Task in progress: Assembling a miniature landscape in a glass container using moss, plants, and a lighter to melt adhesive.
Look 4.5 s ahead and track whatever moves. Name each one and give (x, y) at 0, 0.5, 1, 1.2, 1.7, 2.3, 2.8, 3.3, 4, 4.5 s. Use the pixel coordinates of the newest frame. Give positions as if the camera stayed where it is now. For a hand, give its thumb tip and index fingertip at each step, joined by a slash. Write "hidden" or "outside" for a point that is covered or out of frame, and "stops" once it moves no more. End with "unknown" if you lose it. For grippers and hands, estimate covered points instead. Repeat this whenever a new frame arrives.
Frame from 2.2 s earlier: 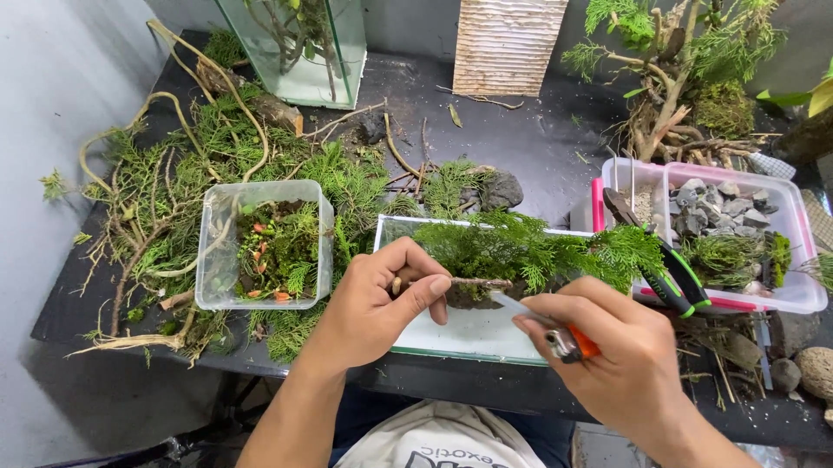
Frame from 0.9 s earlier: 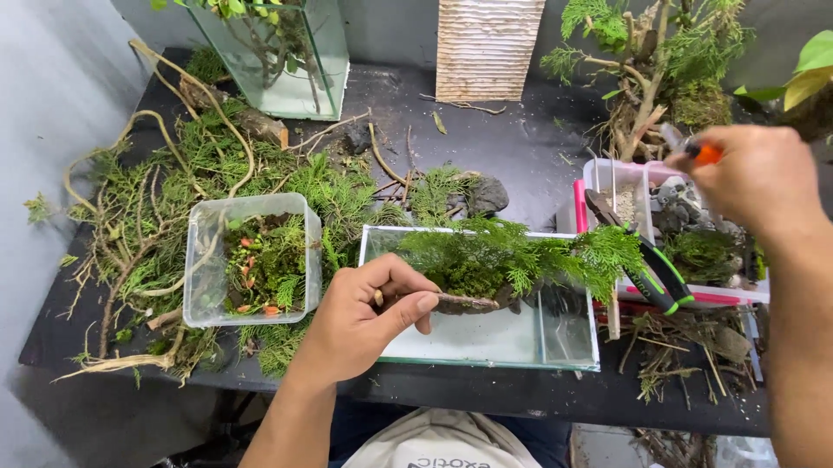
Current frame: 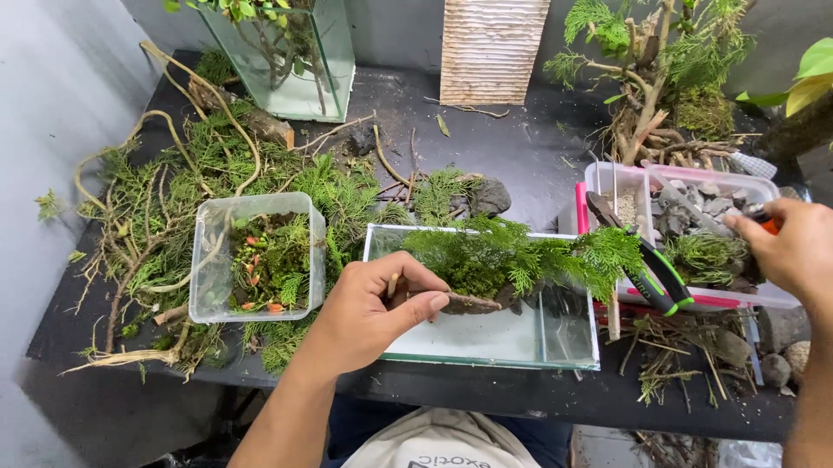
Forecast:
orange utility knife: (760, 221) (733, 256) stops
short dark twig: (471, 300) (447, 297) (414, 299) (407, 293) (410, 277) (385, 275) (454, 306) (455, 300) (432, 285) (415, 283)
thin light brown stick: (393, 283) hidden hidden hidden hidden (311, 288) (430, 315) hidden hidden (401, 297)
left hand: (442, 299)/(444, 294) (428, 306)/(421, 306) (413, 314)/(420, 250) (414, 307)/(418, 252) (405, 289)/(406, 282) (356, 277)/(360, 270) (407, 295)/(399, 307) (419, 287)/(390, 302) (392, 273)/(373, 287) (368, 272)/(361, 292)
right hand: (727, 216)/(758, 235) (489, 320)/(489, 286) (396, 314)/(416, 299) (404, 297)/(420, 300) (402, 291)/(415, 274) (392, 274)/(404, 271) (469, 304)/(473, 297) (462, 302)/(468, 297) (438, 291)/(440, 281) (430, 293)/(424, 289)

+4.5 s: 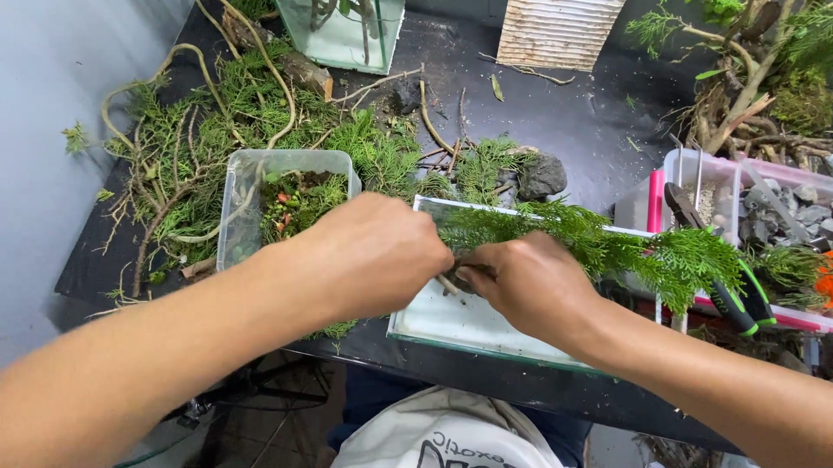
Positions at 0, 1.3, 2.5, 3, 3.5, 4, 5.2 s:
thin light brown stick: (446, 283) (429, 315) (420, 316) (419, 313) (420, 308) (418, 304) (400, 284)
left hand: (413, 253)/(403, 272) (409, 302)/(441, 297) (402, 307)/(445, 294) (398, 302)/(442, 291) (401, 300)/(447, 283) (403, 299)/(456, 276) (392, 285)/(451, 259)
right hand: (475, 280)/(467, 274) (458, 255)/(472, 275) (464, 261)/(466, 268) (457, 267)/(464, 270) (468, 266)/(463, 268) (466, 265)/(463, 274) (451, 261)/(454, 272)

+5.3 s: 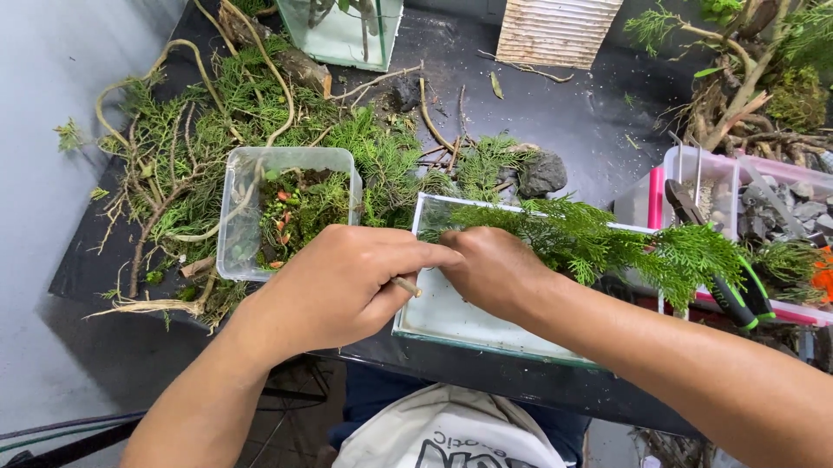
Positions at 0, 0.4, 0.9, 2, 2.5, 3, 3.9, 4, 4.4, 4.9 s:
thin light brown stick: (407, 286) (401, 280) (393, 256) (438, 250) (436, 247) (438, 248) (425, 233) (422, 231) (415, 233) (403, 235)
left hand: (400, 288)/(458, 259) (401, 277)/(461, 250) (451, 239)/(484, 211) (489, 249)/(522, 230) (487, 248)/(518, 227) (489, 250)/(522, 232) (472, 240)/(487, 212) (470, 233)/(483, 209) (470, 230)/(483, 206) (460, 226)/(473, 211)
right hand: (454, 256)/(457, 267) (475, 256)/(472, 273) (471, 254)/(462, 265) (497, 229)/(496, 237) (492, 250)/(487, 257) (483, 261)/(470, 271) (502, 266)/(496, 257) (491, 268)/(492, 261) (468, 263)/(469, 267) (458, 263)/(469, 270)

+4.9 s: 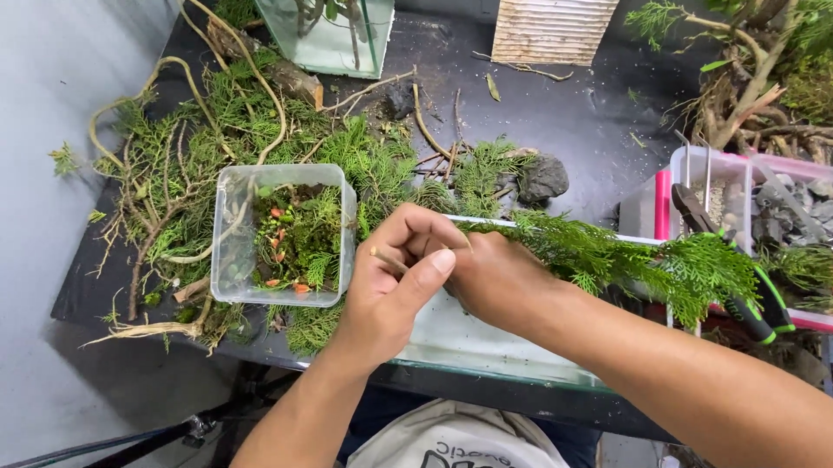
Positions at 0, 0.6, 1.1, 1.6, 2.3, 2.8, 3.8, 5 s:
thin light brown stick: (389, 261) (391, 262) (429, 253) (475, 281) (454, 331) (438, 327) (491, 283) (467, 304)
left hand: (448, 252)/(463, 232) (450, 255)/(463, 235) (454, 265)/(468, 241) (479, 301)/(510, 203) (438, 302)/(460, 180) (436, 297)/(454, 183) (467, 275)/(491, 248) (471, 303)/(451, 313)
right hand: (456, 277)/(468, 284) (459, 275)/(462, 287) (489, 291)/(479, 279) (488, 293)/(475, 272) (463, 334)/(460, 326) (441, 324)/(464, 332) (503, 287)/(504, 286) (595, 352)/(596, 322)

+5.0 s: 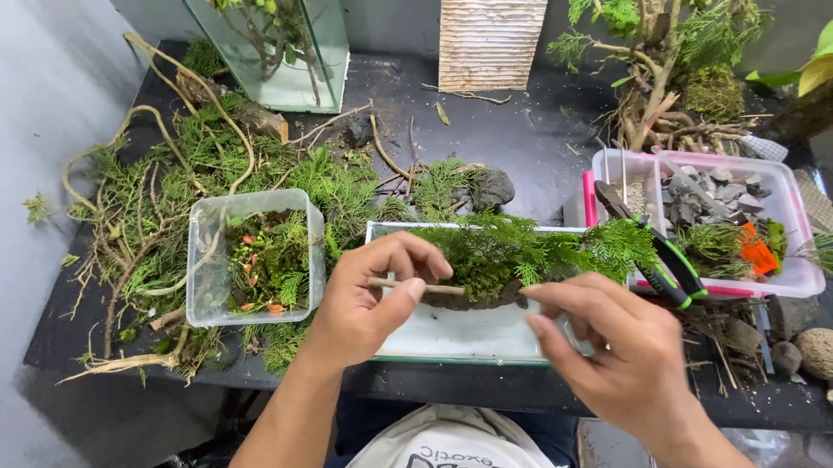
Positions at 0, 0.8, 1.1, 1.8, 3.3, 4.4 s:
thin light brown stick: (416, 286) (364, 323) (373, 327) (371, 333) (371, 333) hidden
green and black pliers: (652, 250) (652, 250) (652, 250) (652, 250) (635, 378) (632, 367)
left hand: (419, 284)/(404, 296) (349, 315)/(371, 328) (362, 311)/(371, 348) (363, 315)/(369, 351) (361, 318)/(369, 350) (427, 229)/(406, 258)
right hand: (529, 318)/(528, 292) (563, 375)/(572, 349) (546, 370)/(569, 325) (669, 377)/(669, 370) (636, 412)/(636, 358) unknown

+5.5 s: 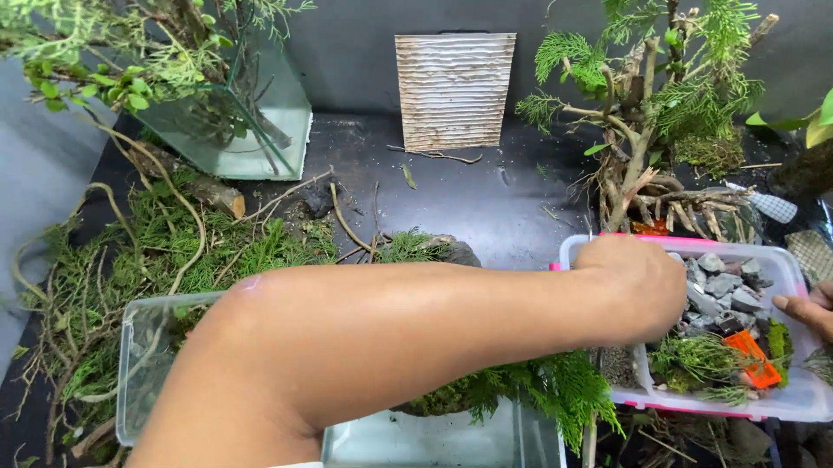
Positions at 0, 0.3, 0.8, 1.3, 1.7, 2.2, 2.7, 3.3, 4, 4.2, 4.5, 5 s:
orange utility knife: (748, 356) (748, 356) (824, 379) (633, 149) (487, 181) (473, 203) stops
clear tray of stones and moss: (718, 325) (720, 329) (776, 335) (616, 123) (476, 166) (460, 187) stops
long metal tweezers and wooden-handled tool: (591, 436) (591, 436) (591, 436) (591, 436) (591, 436) (591, 436) (591, 436) (591, 436) (615, 422) (691, 413) (735, 416) (733, 346)
left hand: (649, 296)/(654, 298) (650, 313)/(645, 310) (700, 294)/(672, 295) (532, 98)/(496, 101) (423, 156)/(396, 154) (415, 178)/(396, 178) (427, 255)/(428, 249) (416, 296)/(408, 279) outside outside/(394, 463) outside/(393, 466) outside

